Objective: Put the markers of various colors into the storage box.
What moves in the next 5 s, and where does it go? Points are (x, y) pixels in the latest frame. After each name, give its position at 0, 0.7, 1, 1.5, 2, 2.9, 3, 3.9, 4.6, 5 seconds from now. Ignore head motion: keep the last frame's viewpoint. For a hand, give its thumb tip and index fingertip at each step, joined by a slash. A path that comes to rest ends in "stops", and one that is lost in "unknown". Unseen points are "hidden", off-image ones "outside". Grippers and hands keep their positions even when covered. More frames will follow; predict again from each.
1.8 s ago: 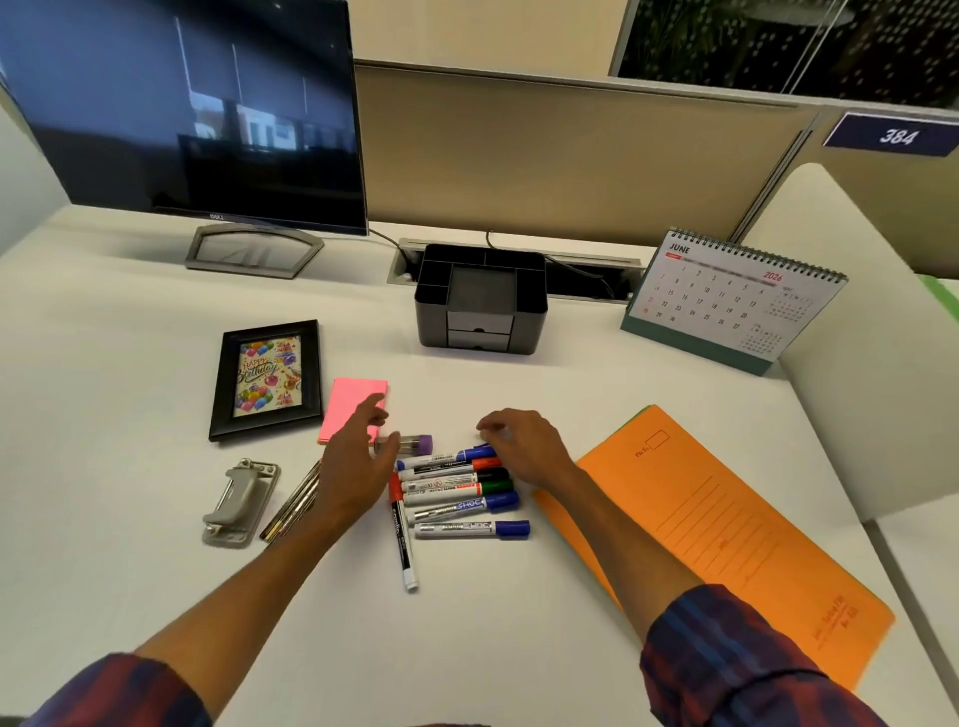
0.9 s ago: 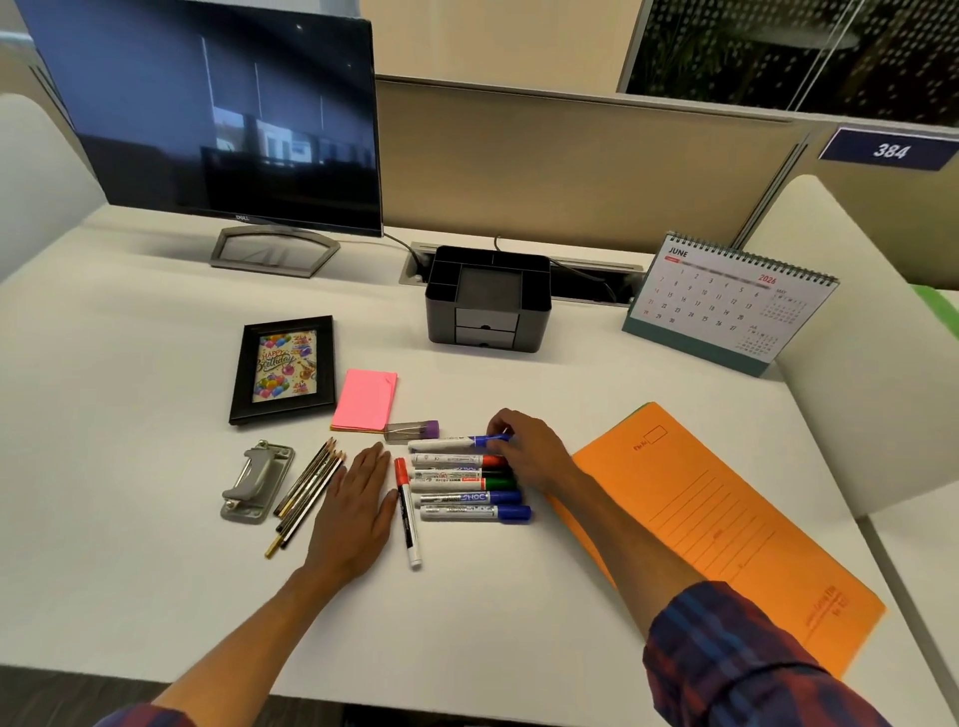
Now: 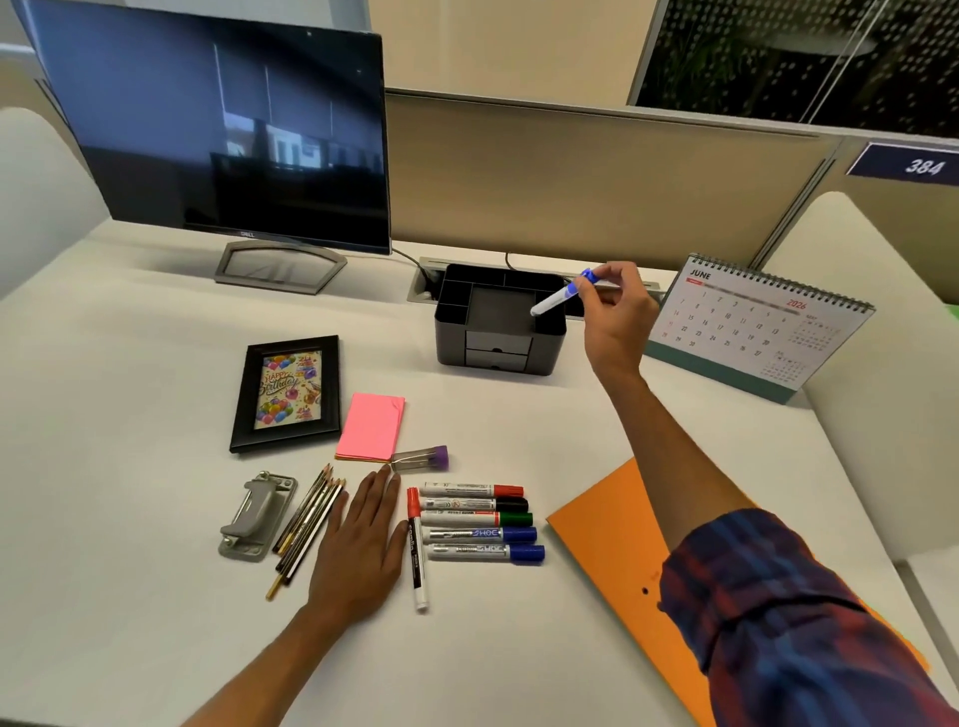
slim blue-capped marker: (563, 294) (539, 321) stops
red-capped marker: (472, 490) (472, 490) (472, 490) (469, 491) (473, 490) (573, 311) (567, 316) (553, 338) stops
black-capped marker: (474, 504) (474, 504) (474, 504) (474, 504) (474, 504) (474, 504) (474, 504) (476, 511) (480, 498) (532, 414)
right hand: (582, 280)/(595, 276) (532, 382)/(535, 383) (492, 475)/(496, 468) (494, 488)/(501, 488) (491, 492)/(496, 485) (588, 301)/(591, 291) (585, 305)/(590, 289) (513, 497)/(510, 497) (516, 498)/(518, 496) (566, 387)/(573, 381)

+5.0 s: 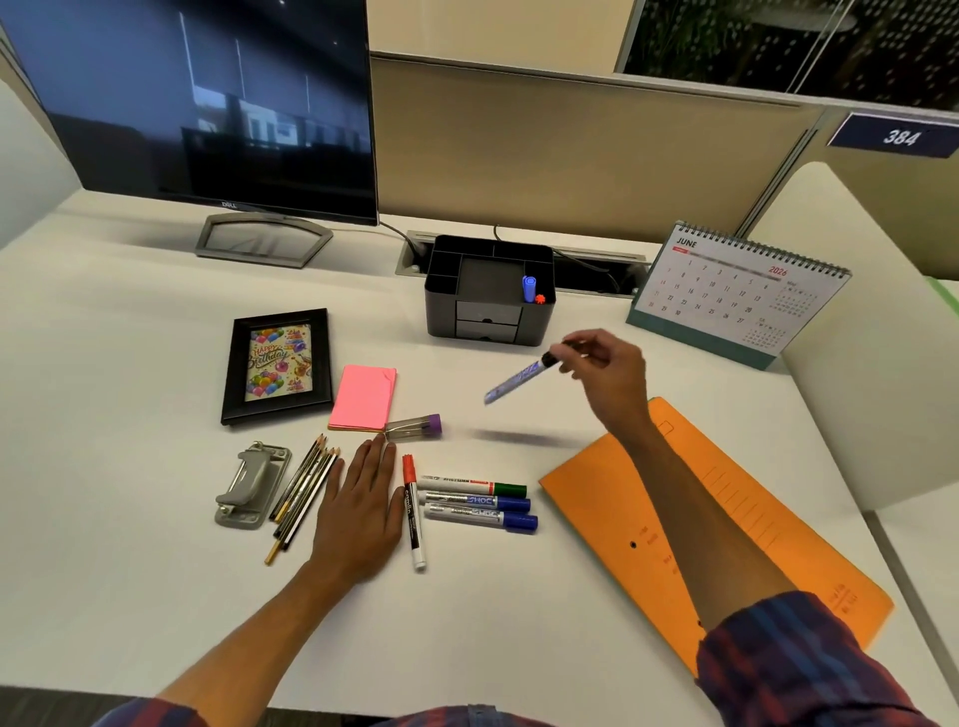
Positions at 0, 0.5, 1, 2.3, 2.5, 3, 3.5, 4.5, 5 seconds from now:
black-capped marker: (524, 376) (576, 263) (542, 296) (542, 296) (542, 296) (542, 296) hidden hidden hidden
green-capped marker: (472, 486) (472, 486) (472, 486) (478, 463) (505, 397) (587, 258) (544, 282) (545, 275) (545, 272)
right hand: (557, 351)/(564, 346) (587, 249)/(604, 248) (565, 287)/(567, 276) (492, 464)/(496, 462) (517, 397)/(521, 390) (600, 252)/(611, 232) (557, 276)/(557, 257) (539, 282)/(542, 274) (530, 305)/(536, 291)

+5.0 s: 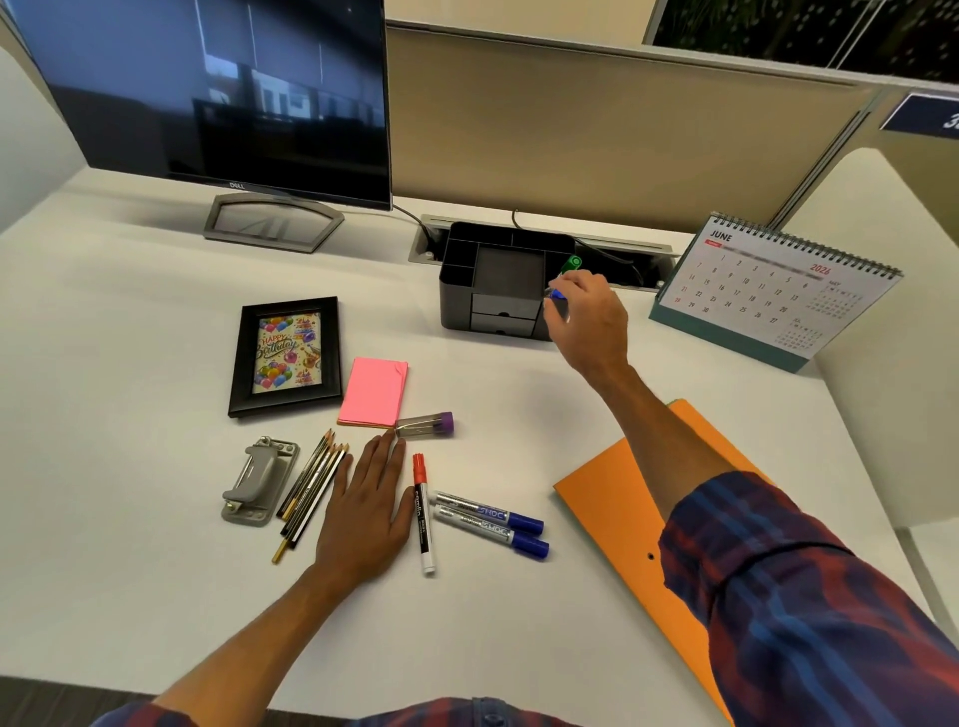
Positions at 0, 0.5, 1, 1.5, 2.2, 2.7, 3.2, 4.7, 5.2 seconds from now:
slim orange-red-capped marker: (424, 513) (424, 513) (427, 513) (463, 396) (572, 261) (553, 283) stops
thick blue-capped marker: (489, 513) (489, 513) (489, 513) (489, 513) (489, 513) (489, 513) (489, 513) (598, 251) (572, 275)
right hand: (551, 301)/(557, 286) (444, 429)/(447, 429) (409, 464)/(427, 465) (470, 371)/(484, 358) (586, 239)/(602, 230) (559, 281)/(567, 270) (513, 395)/(509, 391) (602, 244)/(621, 227) (586, 253)/(595, 243)

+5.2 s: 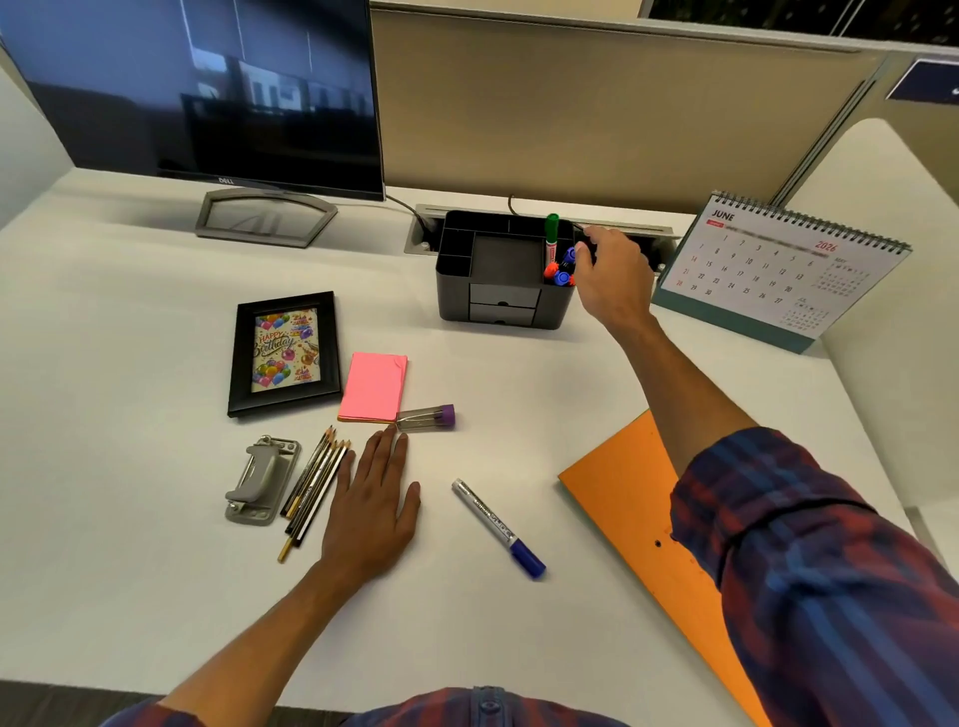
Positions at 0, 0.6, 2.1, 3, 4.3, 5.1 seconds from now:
thick blue-capped marker: (499, 528) (499, 528) (605, 248) (563, 255) hidden (575, 261)
right hand: (585, 238)/(593, 227) (514, 414)/(510, 411) (605, 240)/(627, 225) (571, 244)/(571, 236) (508, 276)/(510, 273) (443, 427)/(438, 411)

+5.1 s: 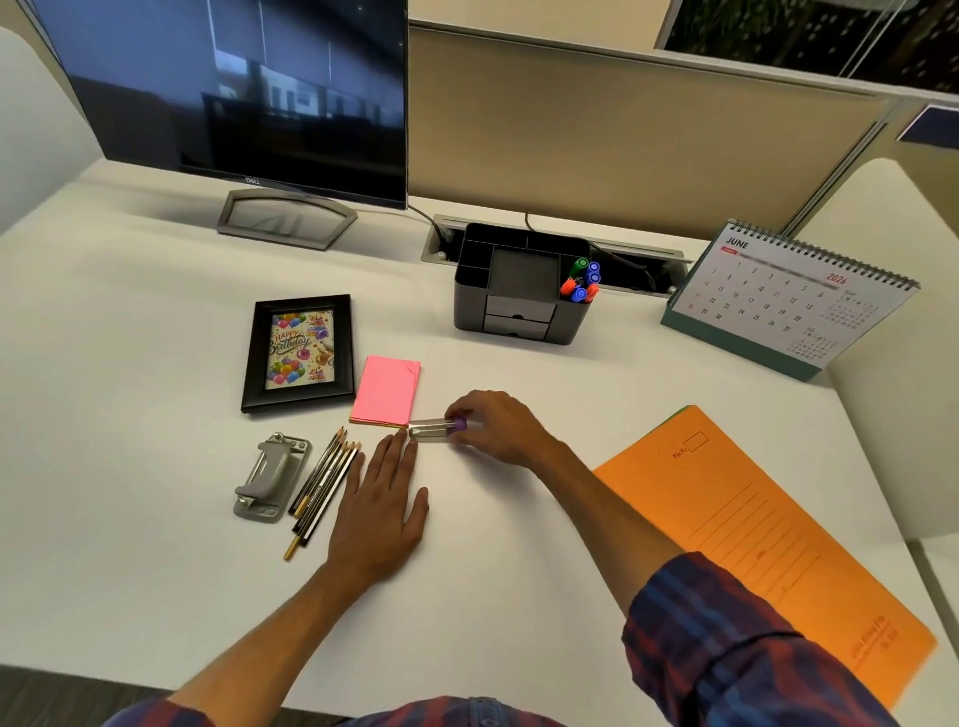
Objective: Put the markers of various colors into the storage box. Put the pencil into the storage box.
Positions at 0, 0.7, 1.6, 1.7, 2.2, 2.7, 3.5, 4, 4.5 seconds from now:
clear tube with purple cap: (437, 429) (498, 257) (470, 285) stops
striped pencil with black end: (331, 496) (331, 496) (331, 496) (331, 496) (331, 496) (331, 496) (339, 500) (342, 490) (403, 396)
left hand: (420, 492)/(411, 441) (419, 492)/(410, 441) (420, 493)/(410, 443) (420, 493)/(410, 443) (420, 494)/(415, 452) (417, 500)/(408, 480) (417, 504)/(407, 492) (420, 503)/(410, 472) (429, 494)/(421, 440)
right hand: (454, 435)/(450, 418) (499, 257)/(521, 247) (484, 284)/(492, 288) (480, 305)/(483, 309) (368, 427)/(373, 411) (344, 434)/(360, 430) (349, 446)/(360, 431) (342, 430)/(362, 428) (416, 351)/(425, 346)

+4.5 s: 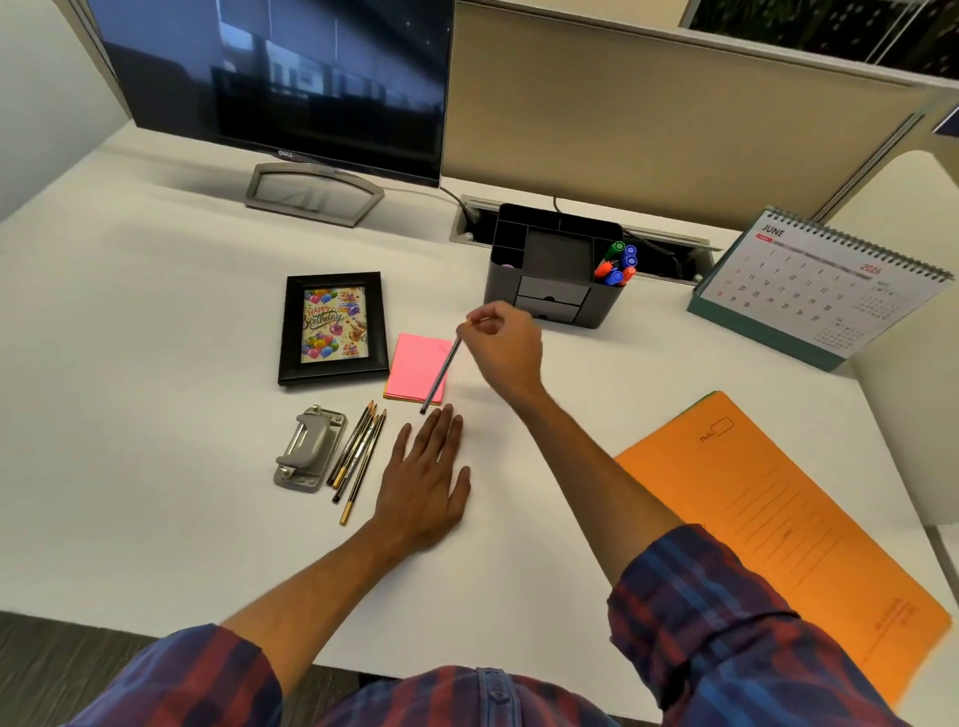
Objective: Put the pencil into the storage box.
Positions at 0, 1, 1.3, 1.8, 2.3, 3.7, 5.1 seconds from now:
striped pencil with black end: (442, 372) (504, 272) (521, 244) stops
striped pencil with yellow end: (363, 469) (363, 469) (363, 469) (363, 469) (363, 471) (541, 231) (528, 236)
left hand: (464, 469)/(455, 417) (465, 469)/(457, 416) (466, 469)/(457, 417) (464, 474)/(449, 445) (465, 476)/(450, 416) stops
right hand: (457, 328)/(466, 322) (536, 216)/(537, 210) (459, 311)/(457, 306) (384, 399)/(389, 402) (375, 399)/(390, 401) (547, 216)/(551, 210) (361, 405)/(369, 411)

